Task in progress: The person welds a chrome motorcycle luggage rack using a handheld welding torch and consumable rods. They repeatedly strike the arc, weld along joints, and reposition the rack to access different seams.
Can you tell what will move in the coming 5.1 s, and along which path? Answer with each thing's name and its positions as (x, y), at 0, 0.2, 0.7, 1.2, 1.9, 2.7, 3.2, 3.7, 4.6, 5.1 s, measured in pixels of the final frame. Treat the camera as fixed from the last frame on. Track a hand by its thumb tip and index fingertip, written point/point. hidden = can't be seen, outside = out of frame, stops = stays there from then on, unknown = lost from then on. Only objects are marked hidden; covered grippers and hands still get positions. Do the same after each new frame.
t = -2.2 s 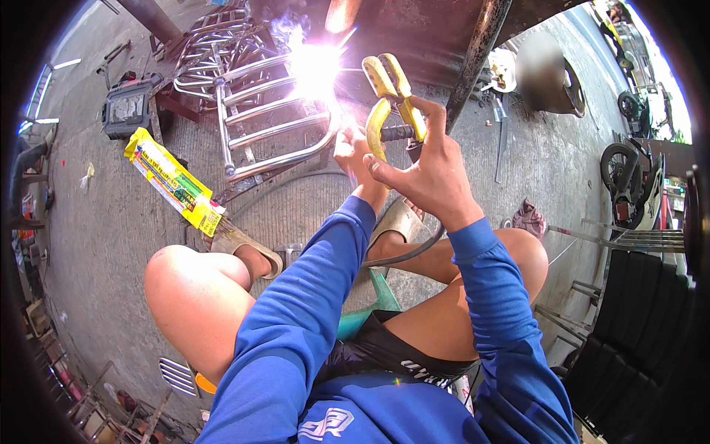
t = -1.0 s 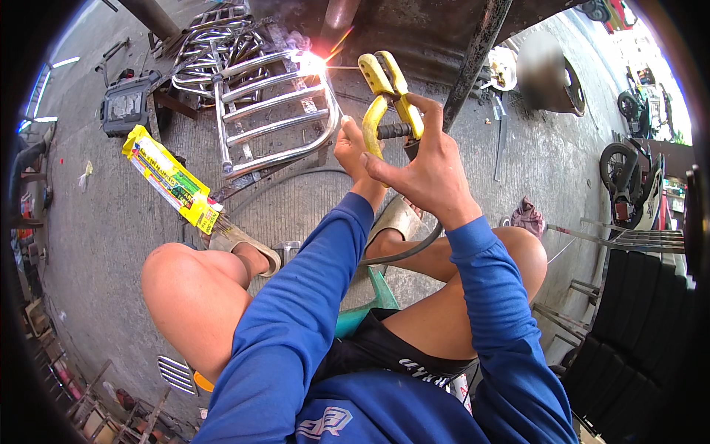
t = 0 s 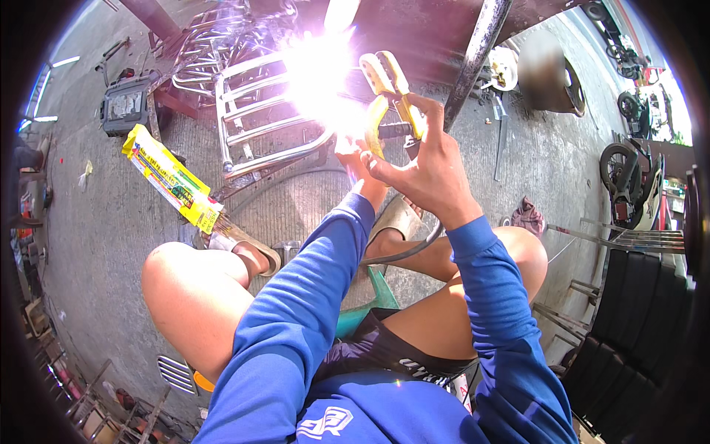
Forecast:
yellow electrode holder with electrode: (393, 99) (392, 99) (391, 98) (393, 94) (388, 99) (408, 84) (437, 88) (435, 134) (405, 140) (395, 133)
thin metal filler rod: hidden hidden hidden (335, 98) (339, 97) (344, 96) (354, 84) (346, 132) (332, 121) (334, 116)
left hand: (362, 119)/(383, 108) (364, 121)/(380, 112) (351, 122)/(374, 110) (343, 119)/(356, 133) (344, 124)/(358, 109) (357, 120)/(376, 129) (369, 119)/(380, 119) (355, 166)/(366, 164) (336, 139)/(350, 151) (341, 140)/(356, 147)
right hand: (369, 157)/(412, 98) (369, 160)/(411, 100) (368, 160)/(409, 99) (371, 156)/(415, 96) (368, 158)/(407, 99) (378, 140)/(432, 91) (402, 138)/(458, 86) (385, 184)/(458, 123) (371, 193)/(427, 134) (368, 189)/(416, 131)

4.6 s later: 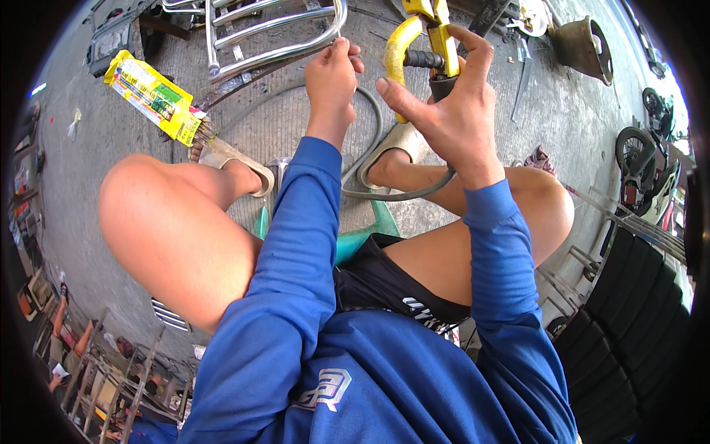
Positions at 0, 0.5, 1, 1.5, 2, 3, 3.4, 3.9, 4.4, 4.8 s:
yellow electrode holder with electrode: (427, 33) (415, 25) (413, 22) stops
right hand: (381, 87)/(453, 34) (378, 83)/(441, 28) (380, 83)/(438, 31) (376, 84)/(433, 30) (376, 81)/(435, 29) (371, 75)/(437, 26) (372, 78)/(431, 27) stops

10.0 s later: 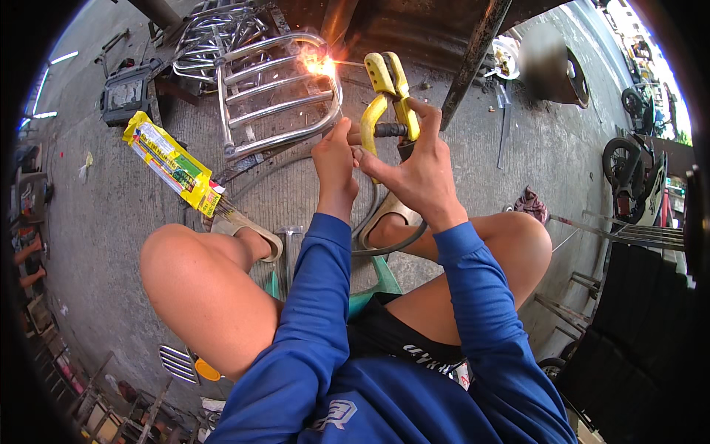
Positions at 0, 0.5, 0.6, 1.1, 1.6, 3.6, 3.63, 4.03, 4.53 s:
yellow electrode holder with electrode: (392, 99) (386, 104) (386, 105) (384, 104) (387, 102) (397, 100) (397, 102) (404, 133) (395, 136)
thin metal filler rod: (338, 100) (338, 101) (338, 106) (338, 102) (339, 100) (344, 105) (345, 106) (342, 121) (340, 121)
left hand: (344, 121)/(355, 124) (344, 121)/(357, 127) (341, 122)/(354, 126) (341, 124)/(353, 122) (343, 120)/(353, 121) (350, 122)/(365, 128) (352, 123)/(367, 129) (351, 135)/(364, 151) (346, 137)/(349, 158)
right hand: (365, 157)/(409, 105) (363, 161)/(407, 106) (364, 162)/(406, 108) (360, 160)/(402, 109) (363, 158)/(407, 108) (369, 152)/(421, 104) (370, 155)/(422, 105) (373, 165)/(425, 117) (373, 168)/(420, 125)

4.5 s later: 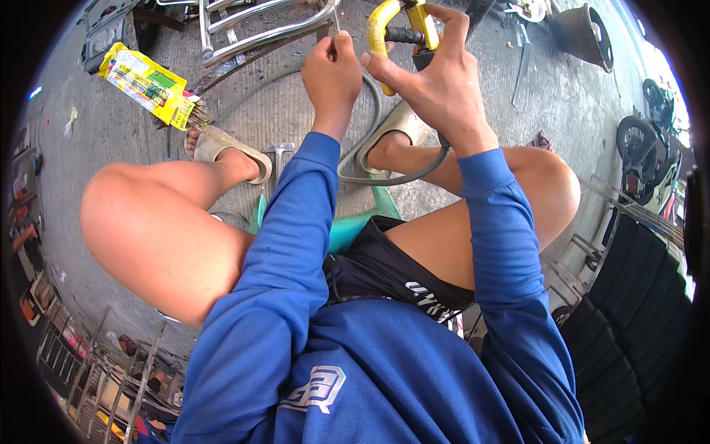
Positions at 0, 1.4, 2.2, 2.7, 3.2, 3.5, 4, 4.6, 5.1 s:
yellow electrode holder with electrode: (403, 22) (391, 9) (404, 29) (388, 8) stops
left hand: (344, 35)/(347, 60) (354, 41)/(363, 45) (347, 47)/(348, 39) (351, 35)/(360, 48) (350, 31)/(363, 47) (351, 33)/(363, 47) (351, 38)/(362, 49) (347, 30)/(363, 46) (349, 44)/(354, 44)
right hand: (373, 54)/(433, 17) (364, 66)/(414, 17) (370, 64)/(414, 16) (363, 64)/(412, 18) (368, 63)/(417, 14) (366, 63)/(414, 15) stops

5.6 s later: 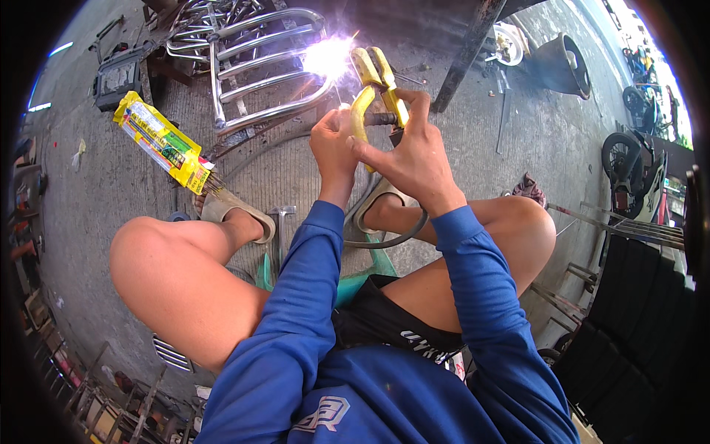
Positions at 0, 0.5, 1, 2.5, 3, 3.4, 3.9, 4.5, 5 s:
left hand: (345, 115)/(350, 127) (341, 106)/(354, 121) (340, 109)/(350, 121) (332, 107)/(342, 115) (335, 109)/(344, 115) (332, 110)/(342, 121) (330, 108)/(343, 130) (332, 110)/(345, 121) (330, 108)/(344, 129)

